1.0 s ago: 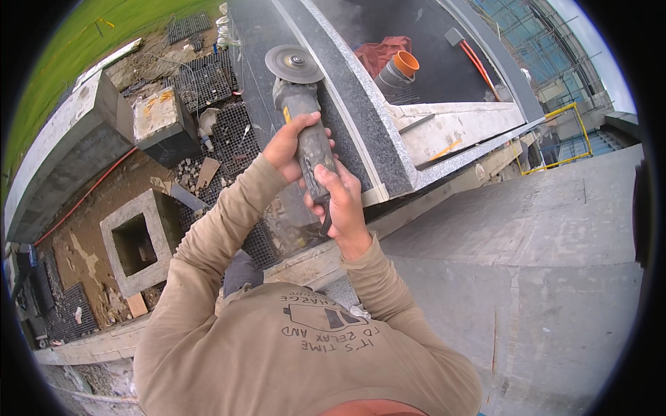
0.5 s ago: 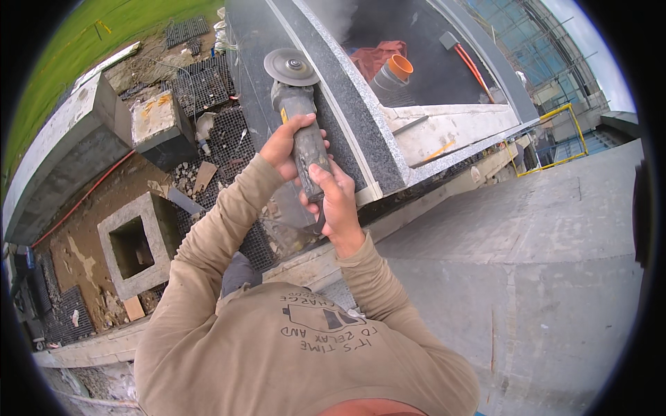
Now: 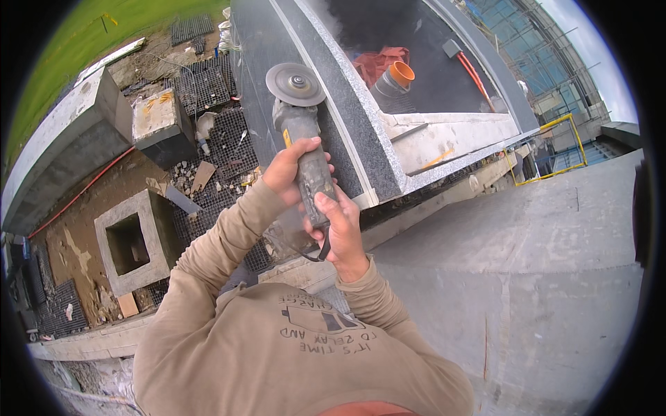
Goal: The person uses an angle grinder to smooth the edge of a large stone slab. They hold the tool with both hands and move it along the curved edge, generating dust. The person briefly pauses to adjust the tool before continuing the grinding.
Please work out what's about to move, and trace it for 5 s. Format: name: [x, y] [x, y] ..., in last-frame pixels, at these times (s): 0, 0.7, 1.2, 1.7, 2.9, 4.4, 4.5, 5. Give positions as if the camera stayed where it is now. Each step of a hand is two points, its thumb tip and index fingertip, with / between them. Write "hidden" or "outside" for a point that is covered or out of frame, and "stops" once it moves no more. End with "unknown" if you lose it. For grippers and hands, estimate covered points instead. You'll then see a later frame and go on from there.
grey angle grinder: [306, 140] [306, 134] [304, 141] [297, 123] [304, 153] [316, 185] [318, 189] [315, 174]
left hand: [315, 139]/[321, 147] [318, 129]/[324, 138] [312, 142]/[318, 149] [291, 124]/[302, 137] [306, 145]/[315, 155] [325, 182]/[333, 190] [328, 188]/[336, 197] [327, 175]/[333, 184]
right hand: [322, 193]/[311, 189] [320, 179]/[311, 175] [318, 195]/[310, 190] [305, 177]/[295, 170] [315, 202]/[306, 191] [336, 240]/[323, 225] [337, 246]/[325, 228] [336, 229]/[323, 216]

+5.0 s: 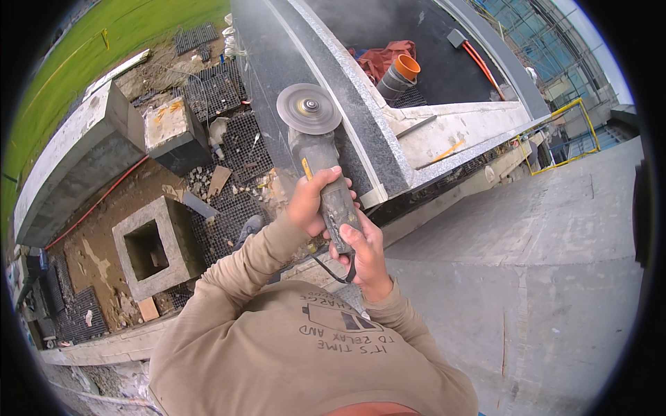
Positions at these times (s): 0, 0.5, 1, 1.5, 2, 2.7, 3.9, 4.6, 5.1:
grey angle grinder: [324, 171] [318, 149] [318, 143] [331, 185] [330, 180] [323, 153] [329, 154] [335, 177] [331, 152]
left hand: [336, 171]/[343, 179] [328, 145]/[336, 154] [328, 139]/[336, 148] [341, 183]/[349, 192] [339, 178]/[351, 190] [332, 150]/[341, 160] [349, 152]/[351, 158] [356, 179]/[356, 184] [349, 148]/[350, 157]
right hand: [347, 223]/[334, 212] [337, 199]/[327, 194] [335, 192]/[325, 186] [352, 241]/[339, 229] [353, 236]/[340, 221] [343, 204]/[331, 198] [360, 200]/[345, 199] [367, 232]/[353, 219] [359, 198]/[344, 192]

